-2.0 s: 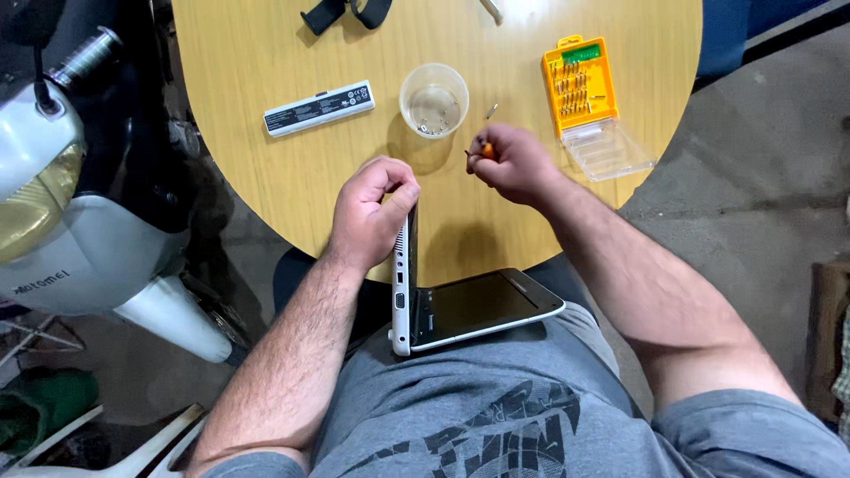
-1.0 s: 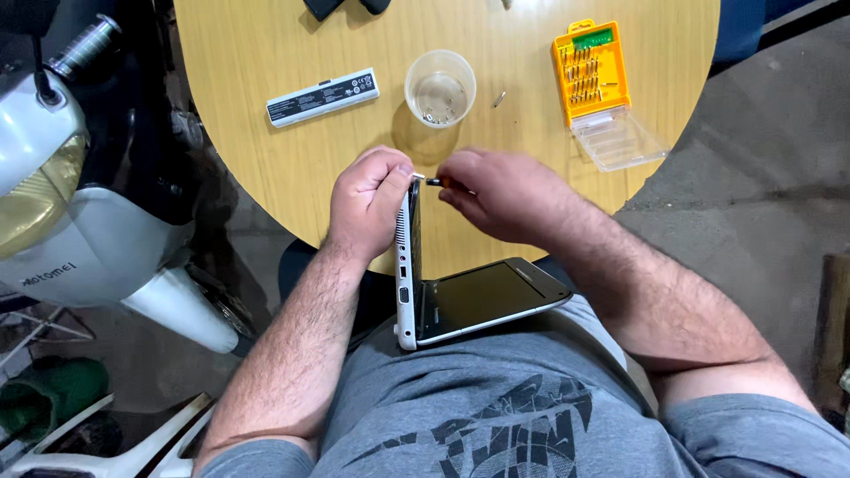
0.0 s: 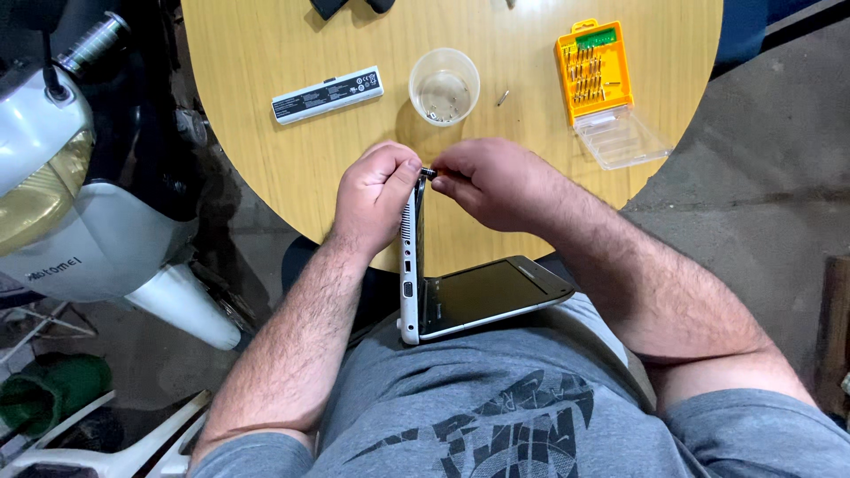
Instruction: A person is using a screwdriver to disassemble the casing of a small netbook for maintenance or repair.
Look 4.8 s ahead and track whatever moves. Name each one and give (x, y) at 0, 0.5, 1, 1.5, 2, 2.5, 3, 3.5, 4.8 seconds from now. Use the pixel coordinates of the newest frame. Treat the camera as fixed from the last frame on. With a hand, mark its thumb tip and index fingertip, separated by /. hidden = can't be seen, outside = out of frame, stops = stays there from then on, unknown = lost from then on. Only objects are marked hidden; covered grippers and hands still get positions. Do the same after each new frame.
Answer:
white netbook: (452, 278) (440, 279) (421, 280) (422, 278) (413, 270) (412, 272) (408, 264) (409, 260) (408, 269)
orange-handled screwdriver: (437, 174) (470, 233) (454, 285) (454, 296) (452, 302) (441, 296) hidden hidden hidden
left hand: (414, 159)/(419, 175) (429, 188)/(416, 176) (425, 187)/(414, 176) (420, 183)/(414, 175) (401, 173)/(404, 172) (403, 175)/(405, 175) (405, 176)/(409, 175) (405, 173)/(409, 174) (411, 181)/(410, 179)
right hand: (438, 178)/(454, 186) (477, 250)/(475, 229) (454, 298)/(461, 287) (454, 307)/(461, 296) (455, 313)/(452, 300) (453, 300)/(452, 298) (458, 314)/(456, 307) (446, 313)/(444, 311) (441, 313)/(437, 320)

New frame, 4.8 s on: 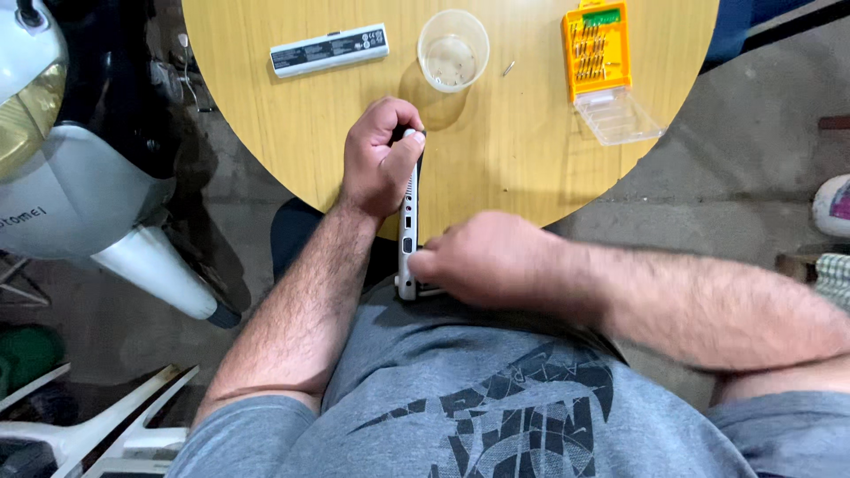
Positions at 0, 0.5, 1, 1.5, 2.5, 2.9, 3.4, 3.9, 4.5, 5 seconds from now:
white netbook: (410, 226) (410, 221) (410, 222) (403, 222) (425, 246) (420, 244) (413, 241) (414, 250) stops
orange-handled screwdriver: hidden hidden hidden hidden hidden (404, 156) (391, 145) (383, 139) (405, 147) (419, 134)
left hand: (420, 135)/(419, 134) (411, 131)/(411, 128) (412, 134)/(414, 133) (396, 134)/(402, 132) (362, 150)/(358, 150) (362, 147)/(360, 145) (349, 149)/(349, 147) (364, 165)/(365, 153) (374, 175)/(380, 151) (379, 183)/(393, 122)
right hand: (442, 271)/(438, 277) (441, 277)/(447, 289) (445, 275)/(442, 281) (442, 269)/(454, 273) (537, 302)/(521, 259) (384, 164)/(365, 136) (377, 151)/(361, 142) (369, 142)/(372, 150) (382, 149)/(388, 154) (389, 134)/(404, 145)

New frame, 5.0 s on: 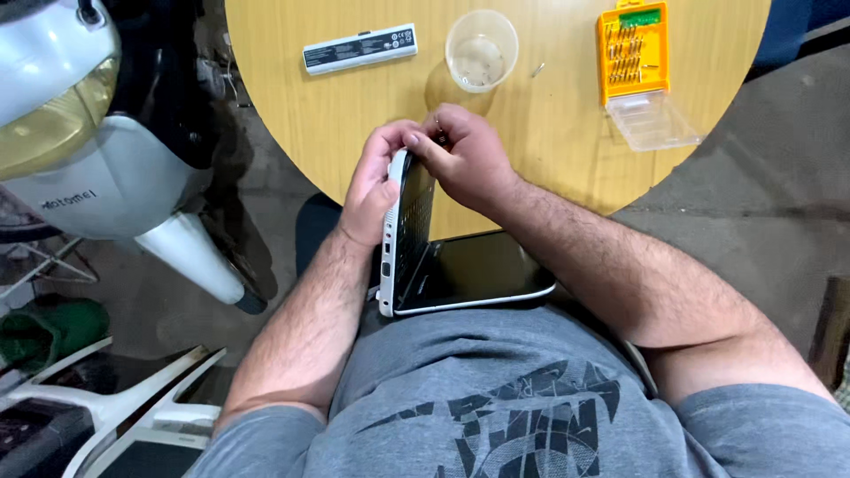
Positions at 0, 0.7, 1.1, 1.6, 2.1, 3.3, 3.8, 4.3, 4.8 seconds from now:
white netbook: (428, 250) (415, 250) (416, 256) (417, 264) (417, 260) (408, 229) (411, 225) (431, 187) (461, 170)
orange-handled screwdriver: (440, 135) (430, 184) (400, 160) (403, 171) (407, 171) hidden hidden hidden hidden
left hand: (397, 181)/(414, 124) (329, 132)/(356, 150) (349, 141)/(370, 151) (365, 159)/(375, 158) (359, 160)/(381, 160) (283, 131)/(342, 155) (276, 147)/(339, 163) (280, 140)/(342, 159) (282, 181)/(352, 183)
right hand: (410, 134)/(424, 146) (404, 205)/(433, 200) (358, 184)/(365, 152) (369, 197)/(375, 167) (373, 189)/(384, 165) (527, 194)/(534, 192) (525, 91)/(533, 92) (534, 169)/(533, 153) (531, 216)/(562, 151)

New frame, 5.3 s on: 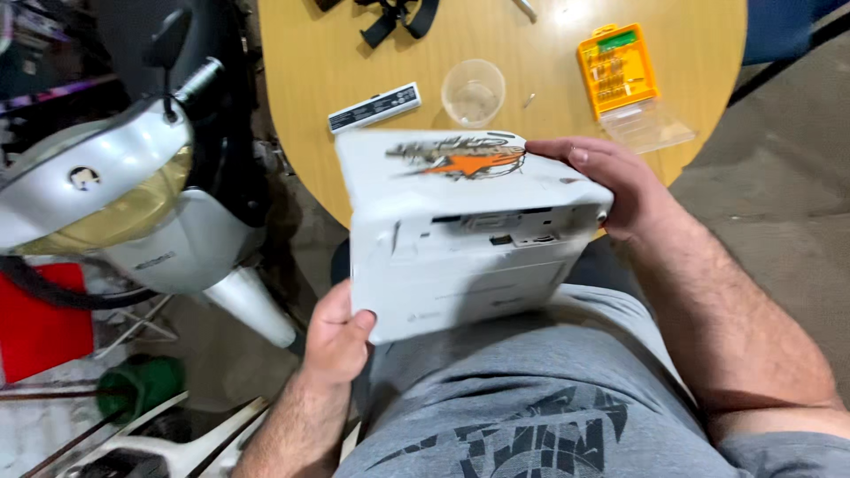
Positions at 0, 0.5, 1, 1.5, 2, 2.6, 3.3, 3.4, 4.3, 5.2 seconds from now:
white netbook: (471, 239) (453, 276) (467, 287) (483, 286) (487, 289) (488, 292) (490, 279) (488, 280) (487, 285) (495, 277)
left hand: (370, 310)/(376, 289) (345, 328)/(353, 282) (371, 352)/(371, 310) (379, 360)/(386, 317) (374, 328)/(407, 290) (381, 329)/(417, 305) (371, 309)/(401, 298) (369, 308)/(404, 304) (368, 321)/(405, 314) (374, 309)/(406, 313)
right hand: (575, 158)/(530, 137) (560, 165)/(522, 169) (608, 183)/(548, 183) (640, 193)/(566, 188) (592, 180)/(567, 182) (582, 186)/(567, 180) (588, 187)/(576, 182) (587, 188)/(575, 181) (585, 191)/(574, 183) (591, 190)/(585, 182)

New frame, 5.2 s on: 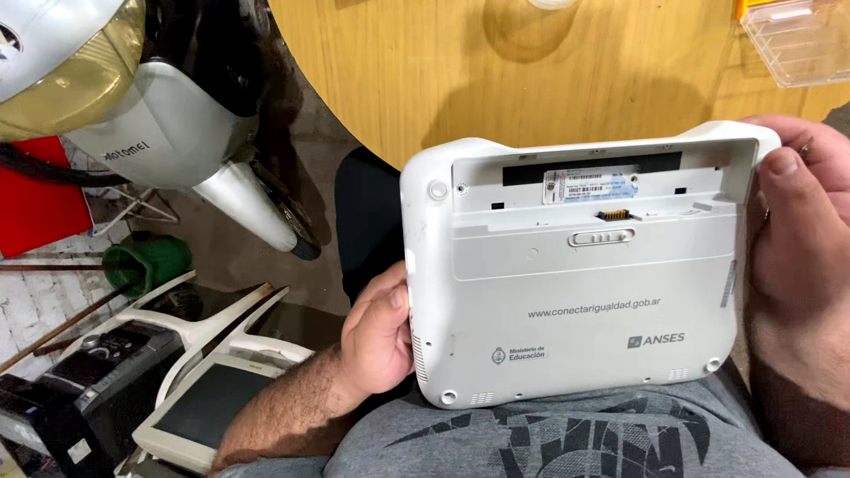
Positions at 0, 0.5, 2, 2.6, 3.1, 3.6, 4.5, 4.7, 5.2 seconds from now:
white netbook: (580, 268) (583, 272) (519, 273) (476, 267) (472, 289) (460, 279) (465, 264) (453, 266) (508, 207)
orange-handled screwdriver: hidden hidden (834, 233) (812, 387) (819, 397) (802, 388) (818, 396) (799, 389) (757, 261)
left hand: (407, 289)/(446, 293) (404, 298)/(445, 294) (362, 306)/(373, 224) (306, 381)/(285, 254) (321, 431)/(305, 288) (312, 409)/(303, 279) (306, 375)/(295, 267) (303, 379)/(285, 266) (363, 324)/(346, 213)
right hand: (772, 159)/(747, 134) (792, 170)/(769, 140) (777, 259)/(784, 107) (822, 460)/(667, 287) (842, 476)/(647, 322) (801, 454)/(658, 290) (818, 458)/(659, 345) (796, 449)/(650, 330) (745, 298)/(674, 169)

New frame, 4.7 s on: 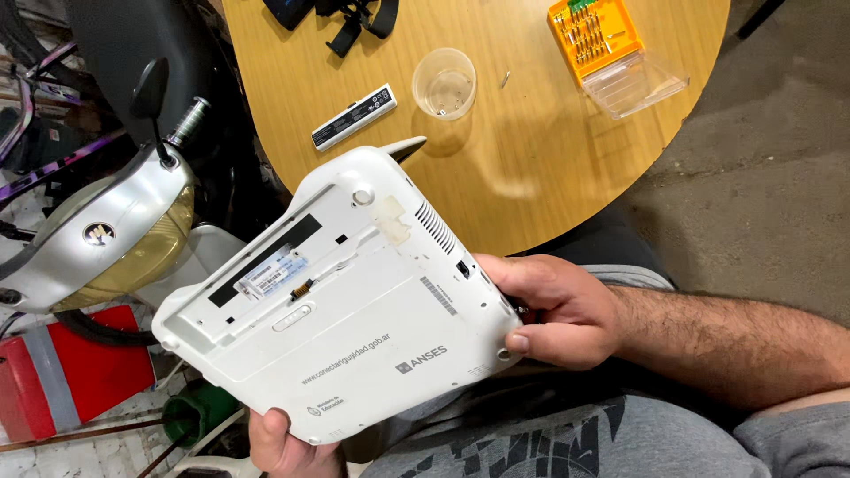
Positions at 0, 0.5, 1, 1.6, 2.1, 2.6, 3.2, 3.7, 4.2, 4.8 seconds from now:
white netbook: (339, 299) (378, 257) (355, 250) (344, 252) (361, 244) (356, 253) (405, 290) (405, 306) (409, 299) (404, 309)
orange-handled screwdriver: (523, 312) (539, 248) (523, 247) (526, 231) (528, 220) (524, 238) hidden hidden hidden hidden
left hand: (269, 413)/(257, 336) (301, 359)/(293, 291) (276, 351)/(274, 280) (250, 360)/(258, 277) (271, 344)/(275, 290) (266, 353)/(270, 293) (324, 399)/(339, 367) (314, 403)/(321, 363) (329, 405)/(336, 365) (328, 432)/(326, 354)
right hand: (513, 345)/(443, 302) (528, 273)/(480, 207) (512, 270)/(460, 207) (510, 278)/(466, 217) (516, 246)/(476, 211) (509, 260)/(472, 216) (526, 289)/(506, 278) (543, 313)/(520, 294) (539, 291)/(515, 274) (533, 276)/(510, 256)

